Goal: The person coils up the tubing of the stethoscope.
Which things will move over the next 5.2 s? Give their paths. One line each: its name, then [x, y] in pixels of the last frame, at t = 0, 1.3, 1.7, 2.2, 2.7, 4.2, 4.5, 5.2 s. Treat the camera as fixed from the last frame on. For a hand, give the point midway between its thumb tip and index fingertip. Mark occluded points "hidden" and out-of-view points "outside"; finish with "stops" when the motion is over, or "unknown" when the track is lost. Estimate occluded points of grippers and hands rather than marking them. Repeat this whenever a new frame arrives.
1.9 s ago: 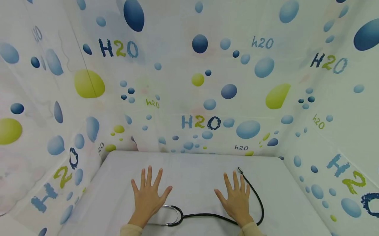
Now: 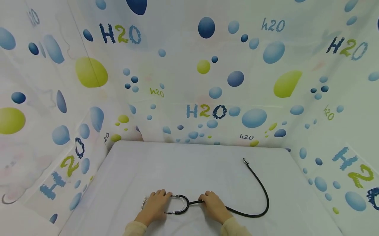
black stethoscope: [201, 202] [201, 193] [198, 196] [199, 196] [197, 195] [198, 197] [199, 195] [196, 186]
left hand: [163, 204] [174, 195] [178, 197] [181, 198] [181, 199] [184, 201] [183, 200] [179, 193]
right hand: [196, 202] [200, 193] [189, 200] [183, 197] [182, 190] [186, 196] [189, 190] [202, 185]

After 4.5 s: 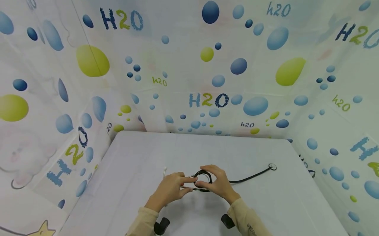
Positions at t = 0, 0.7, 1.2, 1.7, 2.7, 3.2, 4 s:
black stethoscope: [205, 180] [202, 172] [198, 169] [199, 169] [203, 180] [205, 179] [210, 186]
left hand: [190, 185] [185, 179] [181, 173] [184, 174] [193, 181] [194, 182] [198, 188]
right hand: [196, 175] [207, 171] [202, 177] [198, 182] [193, 176] [196, 168] [202, 171]

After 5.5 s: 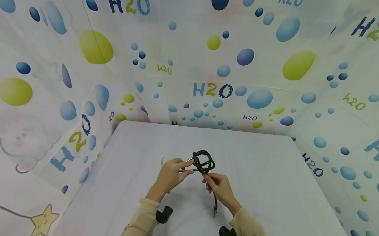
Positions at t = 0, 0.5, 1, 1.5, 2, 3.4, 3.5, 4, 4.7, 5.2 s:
black stethoscope: [202, 163] [196, 160] [198, 164] [204, 169] [207, 173] [205, 168] stops
left hand: [190, 168] [183, 164] [185, 169] [193, 175] [195, 178] [191, 171] stops
right hand: [198, 178] [201, 183] [204, 171] [199, 159] [198, 159] [205, 171] [206, 171] [206, 173] [204, 175] [203, 178]

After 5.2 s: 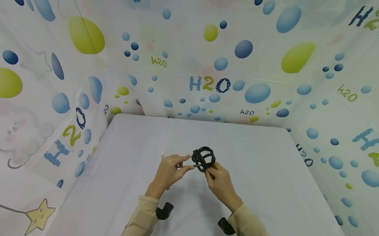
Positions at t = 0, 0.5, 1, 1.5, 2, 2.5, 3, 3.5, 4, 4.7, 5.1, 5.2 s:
black stethoscope: [202, 159] [203, 162] [198, 162] [196, 165] [198, 166] [198, 166] [195, 161] stops
left hand: [187, 163] [188, 166] [185, 165] [183, 168] [185, 171] [185, 172] [184, 168] [184, 168] [184, 168] [182, 165] stops
right hand: [200, 171] [200, 176] [199, 173] [199, 172] [204, 166] [205, 166] [202, 159] [202, 161] [200, 163] [200, 165] [201, 168] [200, 170]

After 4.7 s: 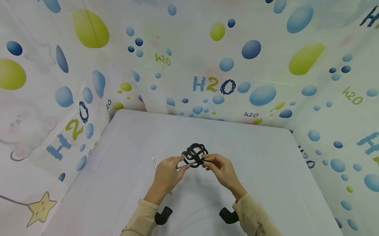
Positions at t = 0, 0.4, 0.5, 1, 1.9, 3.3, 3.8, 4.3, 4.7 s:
black stethoscope: [195, 155] [194, 154] [194, 157] [197, 161] [196, 161] [197, 159] [199, 160] [200, 163] [199, 164]
left hand: [182, 162] [182, 162] [182, 163] [185, 169] [185, 170] [186, 169] [187, 170] stops
right hand: [200, 163] [201, 166] [199, 168] [202, 164] [201, 160] [206, 159] [205, 155] [204, 158] [202, 161]

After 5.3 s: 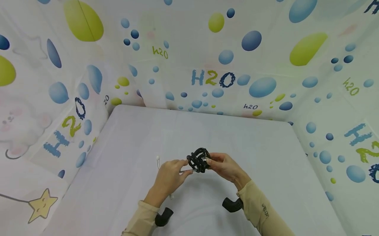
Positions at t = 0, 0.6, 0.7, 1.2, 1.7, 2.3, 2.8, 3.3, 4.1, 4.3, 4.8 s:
black stethoscope: [198, 161] [200, 163] [200, 165] [201, 169] [200, 168] [200, 162] [198, 161] stops
right hand: [200, 160] [202, 166] [202, 168] [202, 171] [201, 170] [199, 162] [196, 156] [197, 160] stops

